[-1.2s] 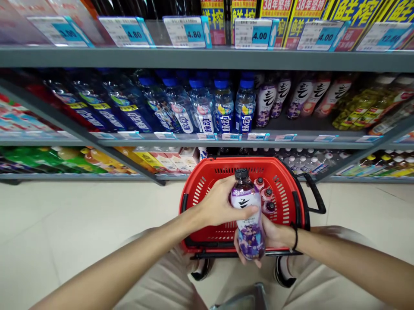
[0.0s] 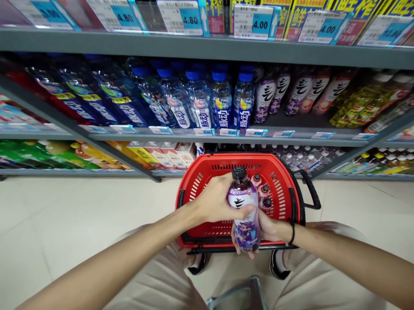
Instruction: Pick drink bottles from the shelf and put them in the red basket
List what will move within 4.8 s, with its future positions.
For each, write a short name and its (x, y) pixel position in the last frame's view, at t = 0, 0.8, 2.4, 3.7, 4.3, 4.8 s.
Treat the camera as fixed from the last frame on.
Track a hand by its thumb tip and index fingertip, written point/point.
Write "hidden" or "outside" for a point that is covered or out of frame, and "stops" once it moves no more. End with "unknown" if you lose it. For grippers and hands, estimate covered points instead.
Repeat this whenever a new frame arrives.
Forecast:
purple-label drink bottle with black cap: (244, 212) (245, 212) (248, 220) (246, 214) stops
left hand: (249, 207)/(244, 187) (249, 206)/(244, 188) (254, 215)/(248, 191) (249, 208)/(244, 184) (247, 207)/(242, 188) (248, 202)/(240, 192)

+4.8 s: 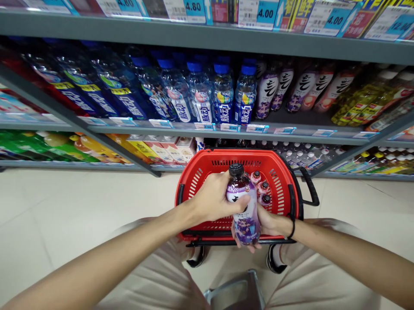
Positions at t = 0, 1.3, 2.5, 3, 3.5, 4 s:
purple-label drink bottle with black cap: (243, 206) (243, 206) (243, 206) (242, 202) (231, 171) (240, 170)
left hand: (248, 196)/(240, 186) (249, 188)/(237, 188) (246, 187)/(238, 187) (241, 174)/(237, 178) (217, 143)/(221, 153) (219, 144)/(229, 149)
right hand: (246, 194)/(233, 233) (244, 198)/(231, 236) (245, 197)/(235, 237) (244, 193)/(233, 234) (250, 183)/(243, 186) (251, 193)/(259, 168)

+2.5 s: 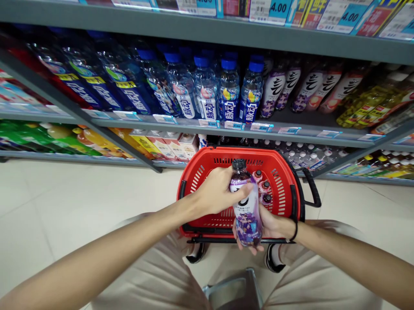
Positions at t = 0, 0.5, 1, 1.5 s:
purple-label drink bottle with black cap: (245, 205) (245, 200) (235, 169) (244, 168)
left hand: (251, 185)/(242, 185) (246, 172)/(241, 176) (221, 141)/(225, 150) (224, 141)/(233, 147)
right hand: (247, 196)/(236, 235) (247, 192)/(235, 232) (254, 181)/(246, 184) (255, 192)/(263, 167)

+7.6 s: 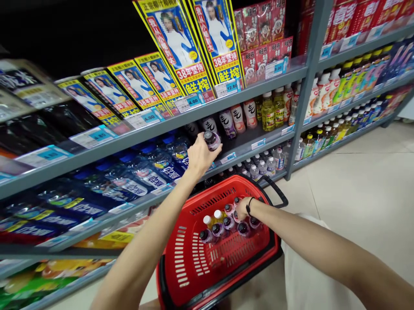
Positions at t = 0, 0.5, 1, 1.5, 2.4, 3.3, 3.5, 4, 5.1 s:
purple-label drink bottle with black cap: (212, 143) (193, 221) (213, 239) (207, 250) (211, 233) (211, 234) stops
left hand: (220, 145)/(205, 135) (166, 207)/(176, 207) (192, 246)/(190, 220) (194, 261)/(193, 236) (182, 232)/(191, 219) (182, 237)/(191, 222) stops
right hand: (236, 219)/(236, 216) (204, 219)/(200, 249) (211, 229)/(198, 273) unknown

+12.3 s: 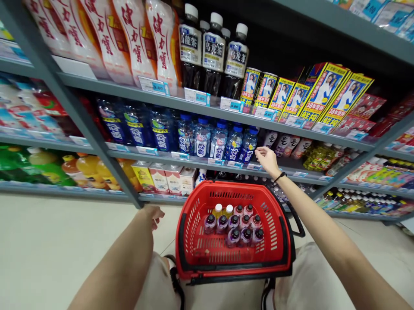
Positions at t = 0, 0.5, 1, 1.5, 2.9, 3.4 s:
blue sports drink bottle with blue cap: (248, 147) (248, 148) (278, 154) (273, 200) (265, 209) (271, 208)
left hand: (169, 210)/(163, 215) (166, 219)/(156, 227) (162, 220)/(153, 228) (188, 179)/(182, 185) (262, 241)/(260, 183) (251, 244)/(271, 195)
right hand: (254, 151)/(256, 151) (243, 151)/(250, 146) (270, 155)/(277, 152) (273, 189)/(267, 194) (269, 189)/(254, 194) (278, 187)/(262, 192)

